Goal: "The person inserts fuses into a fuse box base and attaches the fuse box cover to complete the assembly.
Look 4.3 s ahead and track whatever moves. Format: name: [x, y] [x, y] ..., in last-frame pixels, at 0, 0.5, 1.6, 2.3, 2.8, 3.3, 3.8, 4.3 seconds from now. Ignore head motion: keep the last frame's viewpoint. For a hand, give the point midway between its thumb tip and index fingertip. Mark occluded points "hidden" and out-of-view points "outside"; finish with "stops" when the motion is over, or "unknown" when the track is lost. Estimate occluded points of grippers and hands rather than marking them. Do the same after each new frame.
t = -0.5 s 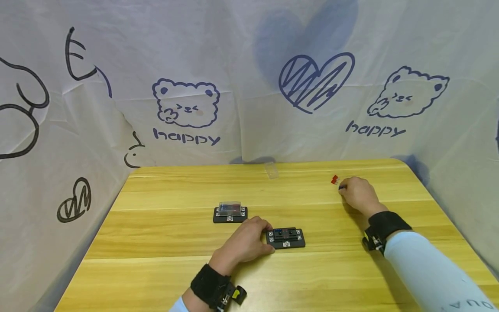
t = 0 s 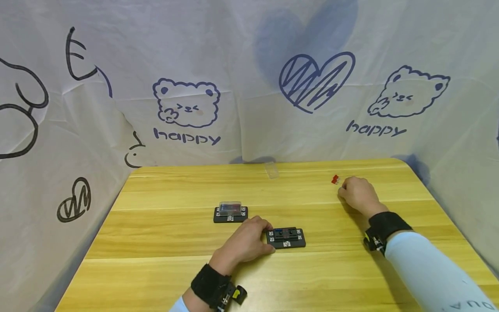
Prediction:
blue blade fuse: [335, 188] [327, 189] [286, 224] [279, 232] stops
right hand: [336, 190] [323, 189] [284, 220] [277, 227] stops

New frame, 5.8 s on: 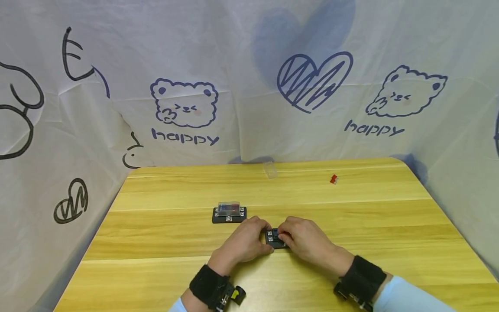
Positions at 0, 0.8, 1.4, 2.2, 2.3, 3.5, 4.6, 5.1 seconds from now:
red blade fuse: [333, 181] [333, 181] [332, 181] [332, 181] [333, 182] [327, 190] [290, 223] [289, 227]
right hand: [275, 231] [307, 200] [331, 177] [325, 181] [325, 182] [320, 188] [288, 219] [286, 222]

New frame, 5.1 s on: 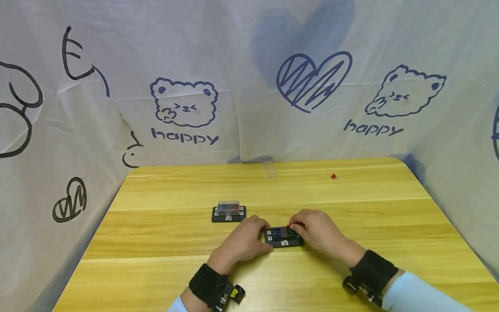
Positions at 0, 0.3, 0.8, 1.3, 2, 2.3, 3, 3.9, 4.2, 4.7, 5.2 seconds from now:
right hand: [286, 222] [286, 222] [286, 223] [286, 223] [285, 223] [285, 224] [286, 224] [293, 214] [303, 199] [320, 181] [324, 175]

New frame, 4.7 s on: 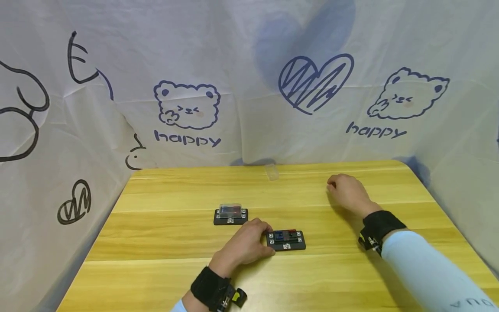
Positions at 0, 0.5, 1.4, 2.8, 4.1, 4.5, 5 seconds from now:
red blade fuse: [335, 179] [333, 180] hidden [300, 217] [293, 233] stops
right hand: [322, 183] [326, 177] [331, 185] [297, 215] [289, 231] stops

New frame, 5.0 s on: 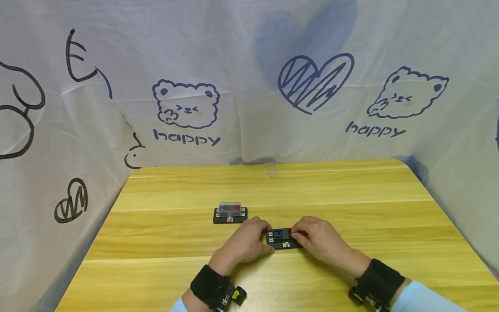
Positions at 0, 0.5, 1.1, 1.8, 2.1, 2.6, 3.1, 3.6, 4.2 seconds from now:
clear plastic fuse box cover: [271, 171] [271, 171] [271, 171] [271, 171] [271, 171] [271, 171] [271, 173] [272, 174] [281, 184]
right hand: [287, 230] [286, 230] [288, 230] [290, 213] [287, 197] [279, 180] [269, 176] [271, 180] [284, 183]

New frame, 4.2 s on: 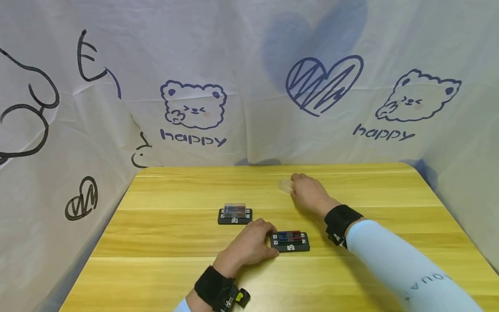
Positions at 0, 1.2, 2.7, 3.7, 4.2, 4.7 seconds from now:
clear plastic fuse box cover: [287, 185] [291, 225] [291, 233] [291, 235] [292, 236] hidden
left hand: [274, 239] [274, 238] [274, 238] [280, 231] [280, 232] unknown
right hand: [289, 185] [291, 222] [289, 229] stops

